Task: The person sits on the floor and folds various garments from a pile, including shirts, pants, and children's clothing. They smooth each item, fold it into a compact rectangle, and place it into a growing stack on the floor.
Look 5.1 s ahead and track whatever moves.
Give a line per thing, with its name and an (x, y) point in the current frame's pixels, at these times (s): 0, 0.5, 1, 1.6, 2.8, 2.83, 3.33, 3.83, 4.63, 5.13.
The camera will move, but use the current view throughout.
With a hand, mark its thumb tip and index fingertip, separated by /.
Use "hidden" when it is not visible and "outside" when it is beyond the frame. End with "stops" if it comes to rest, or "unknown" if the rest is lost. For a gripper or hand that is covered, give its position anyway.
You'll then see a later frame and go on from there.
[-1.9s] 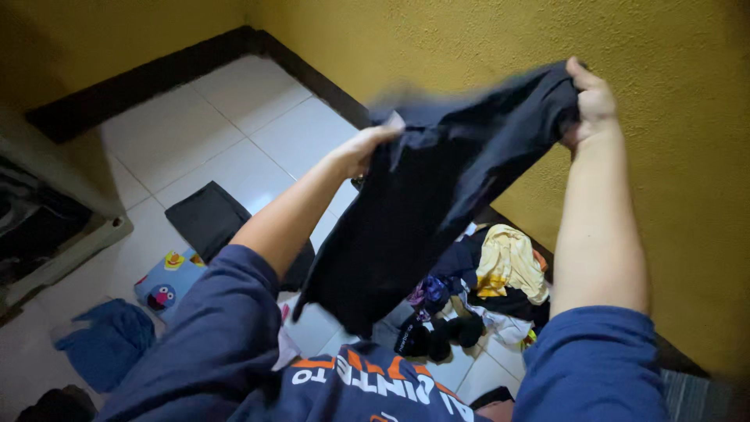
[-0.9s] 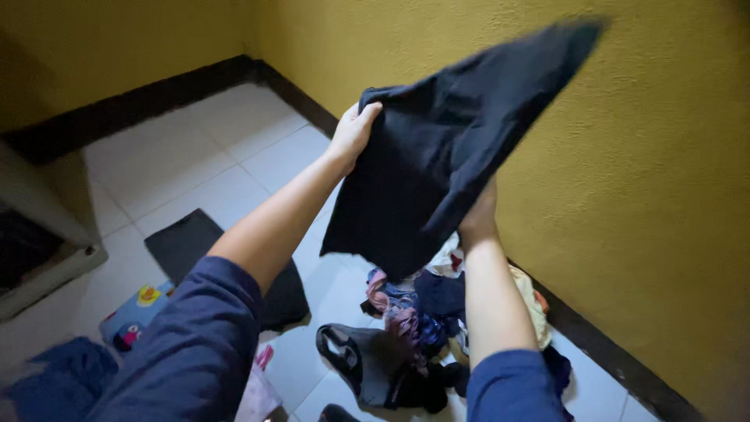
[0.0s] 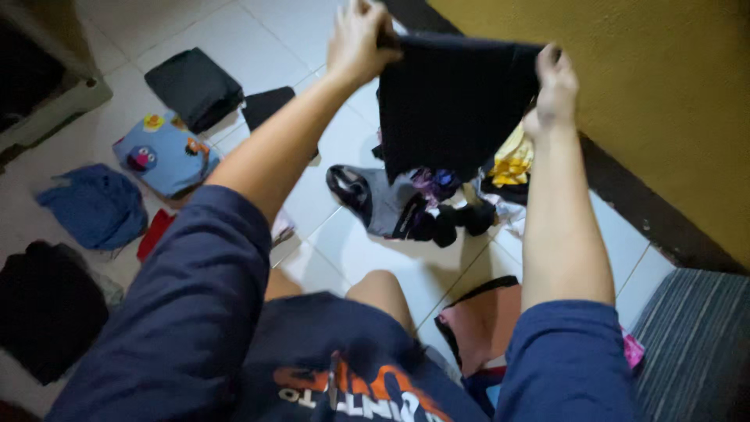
black garment: (451, 100) (470, 108) (431, 165) (436, 150) (105, 300) (92, 316) outside outside outside outside
left hand: (395, 57)/(384, 32) (410, 84)/(406, 70) (389, 160)/(387, 147) (406, 168)/(393, 172) (90, 307)/(96, 295) (75, 322)/(81, 309) outside outside outside (200, 242)/(158, 221)
right hand: (542, 58)/(545, 47) (532, 127)/(553, 99) (465, 192)/(467, 181) (417, 188)/(426, 154) (139, 261)/(142, 262) (128, 275)/(129, 273) outside (86, 378)/(110, 390) (56, 366)/(20, 346) (252, 209)/(250, 180)

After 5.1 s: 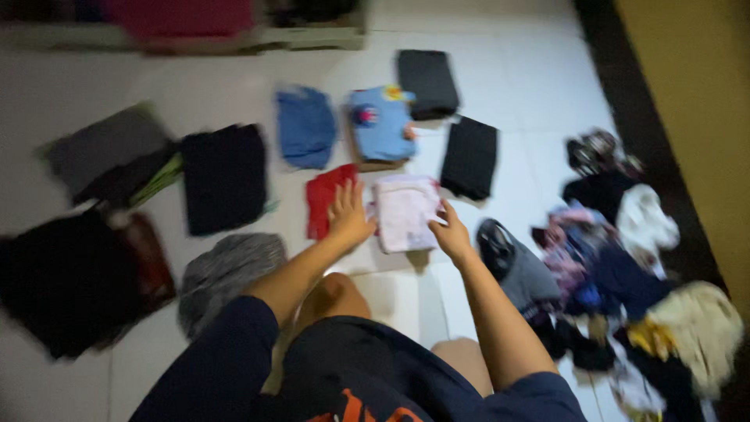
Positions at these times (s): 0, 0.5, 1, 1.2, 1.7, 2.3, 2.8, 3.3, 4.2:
navy garment: (627, 281) (627, 281) (627, 281) (627, 281) (608, 282) (648, 283) (722, 320) (710, 337) (642, 293)
left hand: (374, 222)/(358, 184) (517, 301)/(524, 266) (555, 318)/(563, 293) (559, 308)/(566, 284) (539, 290)/(534, 280) (637, 308)/(657, 301) (702, 284)/(690, 233) outside outside
right hand: (431, 224)/(443, 199) (564, 326)/(588, 318) (568, 307)/(581, 299) (597, 291)/(622, 278) (609, 282)/(608, 285) (707, 359)/(671, 344) outside outside outside

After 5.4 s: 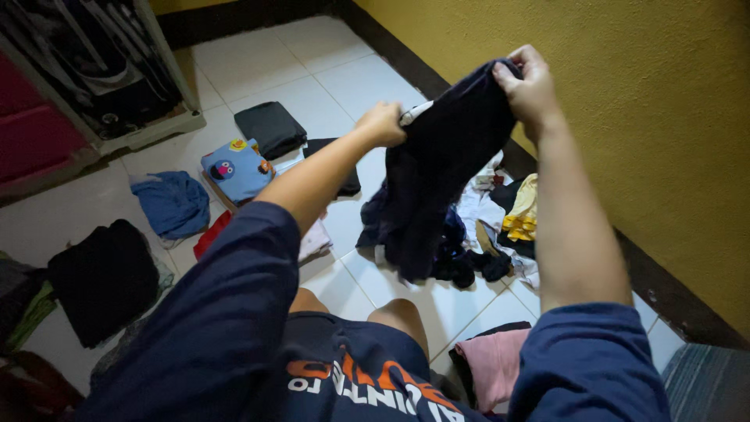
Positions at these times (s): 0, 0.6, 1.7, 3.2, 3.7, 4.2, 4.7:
navy garment: (439, 164) (457, 171) (460, 196) (435, 163) (446, 150) (450, 165) (483, 161)
left hand: (398, 133)/(398, 115) (409, 124)/(408, 100) (405, 91)/(401, 87) (458, 62)/(462, 26) (452, 79)/(432, 75) (429, 153)/(447, 145) (407, 104)/(404, 96)
right hand: (493, 66)/(499, 66) (578, 93)/(582, 89) (571, 146)/(574, 137) (474, 32)/(483, 30) (463, 19)/(468, 27) (497, 35)/(498, 31) (575, 53)/(574, 56)

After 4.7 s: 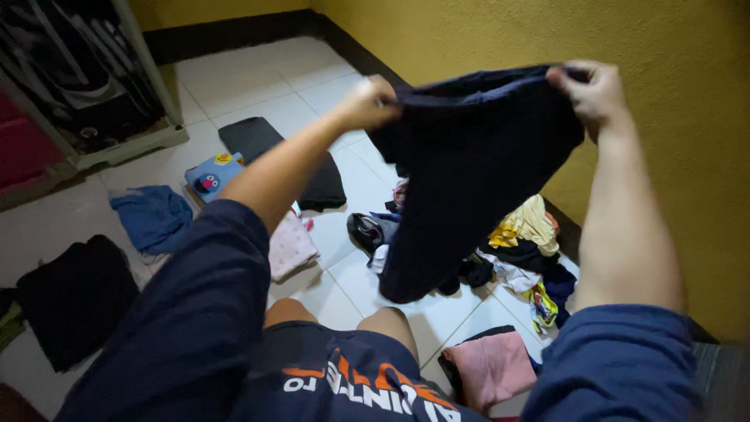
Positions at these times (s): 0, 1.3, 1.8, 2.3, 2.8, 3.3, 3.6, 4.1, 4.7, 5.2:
navy garment: (469, 170) (495, 109) (426, 154) (473, 137) (424, 230) (418, 227) (424, 227) (436, 225) (450, 245) (558, 348)
left hand: (397, 116)/(394, 109) (412, 115)/(420, 116) (404, 110)/(411, 96) (426, 127)/(427, 110) (387, 243)/(391, 236) (401, 228)/(392, 226) (402, 227)/(385, 227) (407, 231)/(389, 235) (440, 235)/(438, 225) (485, 304)/(490, 296)
right hand: (550, 71)/(550, 74) outside (473, 132)/(470, 136) (510, 126)/(520, 112) (446, 270)/(446, 263) (437, 240)/(451, 226) (444, 246)/(464, 248) (442, 221)/(447, 223) (459, 241)/(459, 237) (571, 351)/(570, 345)

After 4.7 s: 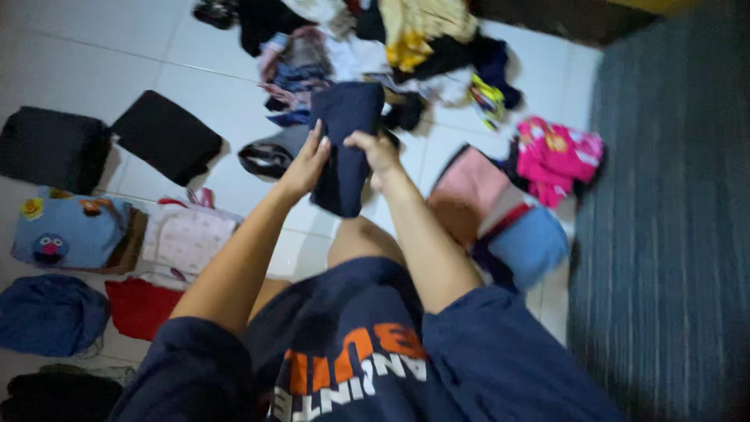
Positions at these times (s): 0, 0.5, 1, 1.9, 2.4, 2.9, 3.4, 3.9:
navy garment: (346, 143) (501, 202) (370, 147) (199, 166) (142, 134) (153, 144) stops
shiny blue satin garment: (291, 114) (291, 114) (291, 114) (291, 114) (291, 114) (291, 114) (291, 114) (304, 124)
left hand: (328, 140)/(321, 123) (414, 195)/(417, 174) (355, 157)/(334, 126) (161, 173)/(166, 170) (129, 153)/(100, 151) (191, 178)/(161, 165) (274, 165)/(261, 150) (290, 175)/(292, 172)
right hand: (351, 139)/(349, 128) (514, 203)/(512, 192) (364, 161)/(360, 135) (206, 140)/(213, 127) (162, 123)/(153, 95) (211, 178)/(206, 157) (272, 148)/(269, 128) (305, 141)/(311, 130)

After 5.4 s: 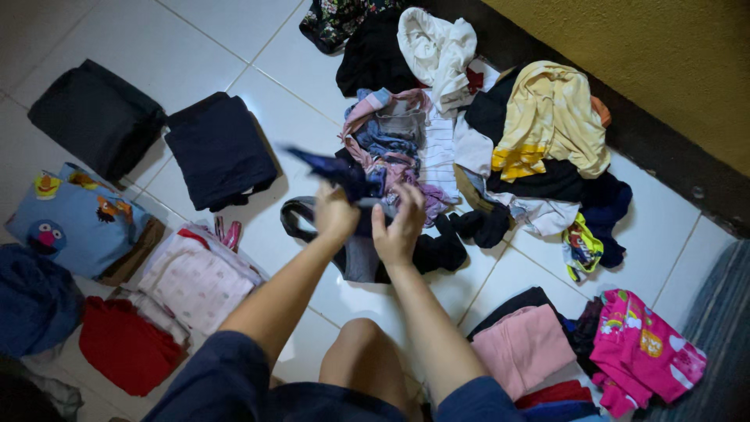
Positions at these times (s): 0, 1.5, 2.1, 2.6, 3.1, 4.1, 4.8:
shiny blue satin garment: (342, 176) (394, 220) (381, 243) (379, 278) (379, 278) (379, 278) hidden
white pinstriped jersey: (439, 150) (445, 144) (452, 149) (479, 192) (294, 288) (222, 344) (277, 284)
left hand: (351, 204)/(343, 188) (372, 225)/(376, 212) (386, 223)/(391, 212) (459, 246)/(437, 187) (260, 261)/(236, 173) outside (49, 287)/(24, 250)
right hand: (379, 208)/(398, 189) (426, 177)/(444, 154) (462, 157)/(475, 140) (580, 85)/(575, 73) (305, 296)/(298, 153) outside (204, 253)/(222, 203)

